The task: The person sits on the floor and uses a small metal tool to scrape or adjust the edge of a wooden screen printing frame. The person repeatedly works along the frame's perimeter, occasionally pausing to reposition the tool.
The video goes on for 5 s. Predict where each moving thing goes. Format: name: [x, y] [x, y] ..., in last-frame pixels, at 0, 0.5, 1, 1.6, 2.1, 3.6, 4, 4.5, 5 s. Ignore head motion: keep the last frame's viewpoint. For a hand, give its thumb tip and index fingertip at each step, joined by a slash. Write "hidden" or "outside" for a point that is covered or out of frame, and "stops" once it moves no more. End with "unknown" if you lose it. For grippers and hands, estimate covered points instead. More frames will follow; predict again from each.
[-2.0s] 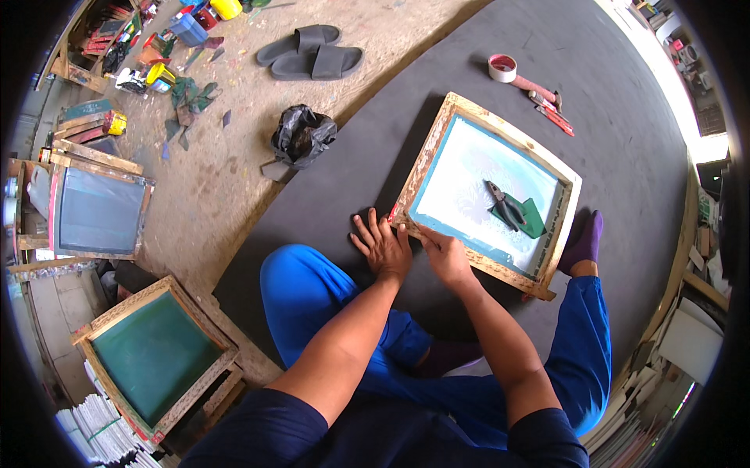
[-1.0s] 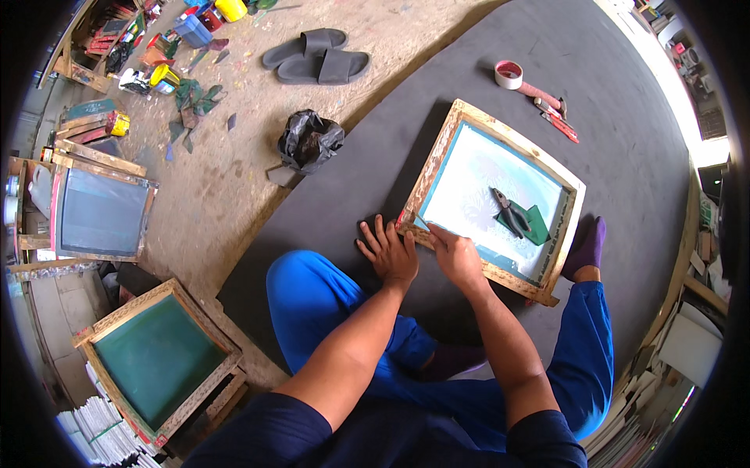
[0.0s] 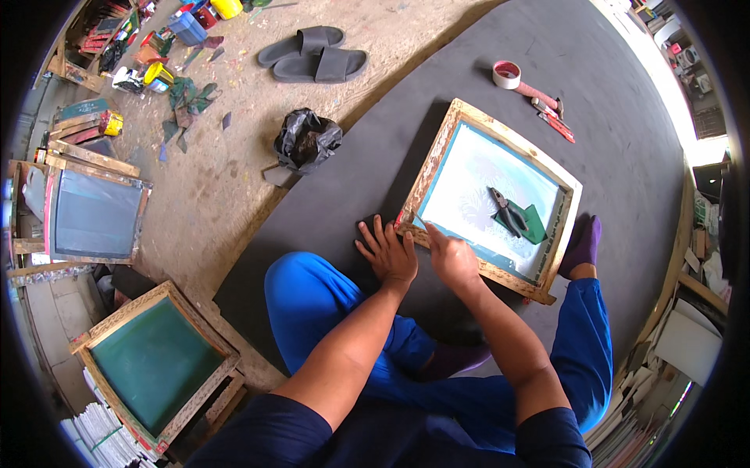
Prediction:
small metal screwdriver: [424, 223] [425, 222] [429, 215] [426, 215] [425, 215] [426, 211] [432, 204] stops
right hand: [435, 242]/[433, 232] [436, 235]/[433, 226] [436, 227]/[435, 216] [434, 224]/[429, 213] [434, 224]/[431, 219] [431, 220]/[428, 211] [439, 217]/[436, 205] [441, 212]/[438, 201] [438, 210]/[433, 197]

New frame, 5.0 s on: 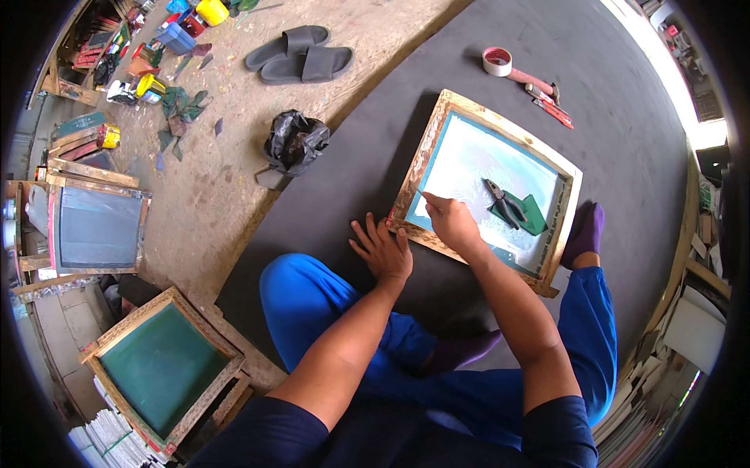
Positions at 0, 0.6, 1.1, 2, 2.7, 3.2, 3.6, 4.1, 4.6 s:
small metal screwdriver: [423, 194] [421, 194] [417, 190] [420, 217] [419, 220] [419, 214] [421, 216] [421, 210] [421, 202]
right hand: [429, 205]/[423, 192] [429, 205]/[424, 195] [427, 201]/[421, 193] [428, 233]/[426, 218] [426, 234]/[422, 217] [430, 231]/[425, 215] [428, 229]/[422, 213] [429, 222]/[425, 209] [429, 221]/[426, 206]

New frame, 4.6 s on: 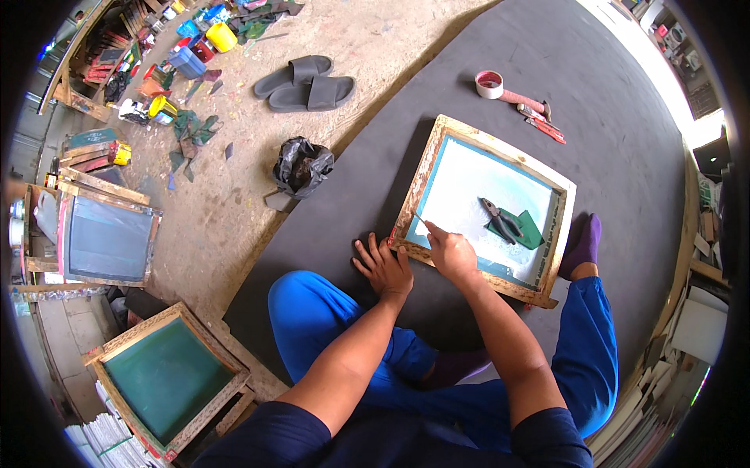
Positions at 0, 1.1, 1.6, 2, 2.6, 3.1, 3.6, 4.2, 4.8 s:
left hand: [402, 248]/[383, 241] [402, 248]/[384, 242] [402, 248]/[383, 240] [402, 248]/[384, 240] [401, 248]/[383, 239] [402, 249]/[383, 239] [402, 249]/[383, 241] [409, 237]/[387, 224] [411, 236]/[397, 230]

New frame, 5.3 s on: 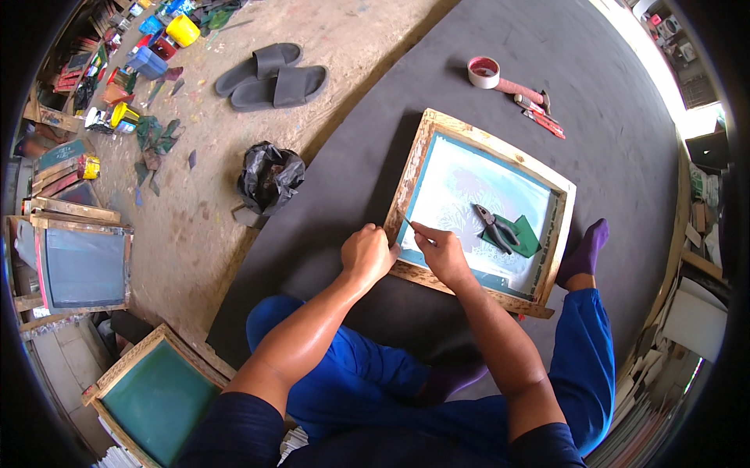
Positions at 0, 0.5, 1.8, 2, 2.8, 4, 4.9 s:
small metal screwdriver: [411, 223] [412, 218] [413, 220] [416, 211] [418, 209] [419, 215] [419, 216]
right hand: [416, 237]/[414, 225] [424, 235]/[419, 220] [424, 233]/[420, 227] [425, 227]/[425, 213] [424, 223]/[418, 207] [430, 235]/[423, 216] [429, 232]/[423, 220]

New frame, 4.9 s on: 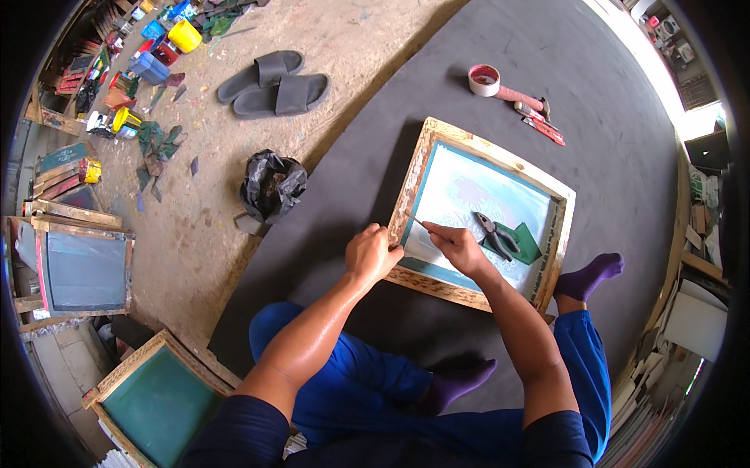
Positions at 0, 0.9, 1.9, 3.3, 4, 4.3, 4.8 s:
left hand: [399, 248]/[386, 243] [403, 248]/[388, 242] [401, 247]/[387, 242] [406, 246]/[387, 234] [403, 247]/[387, 240] [407, 244]/[391, 229] [399, 245]/[381, 222]

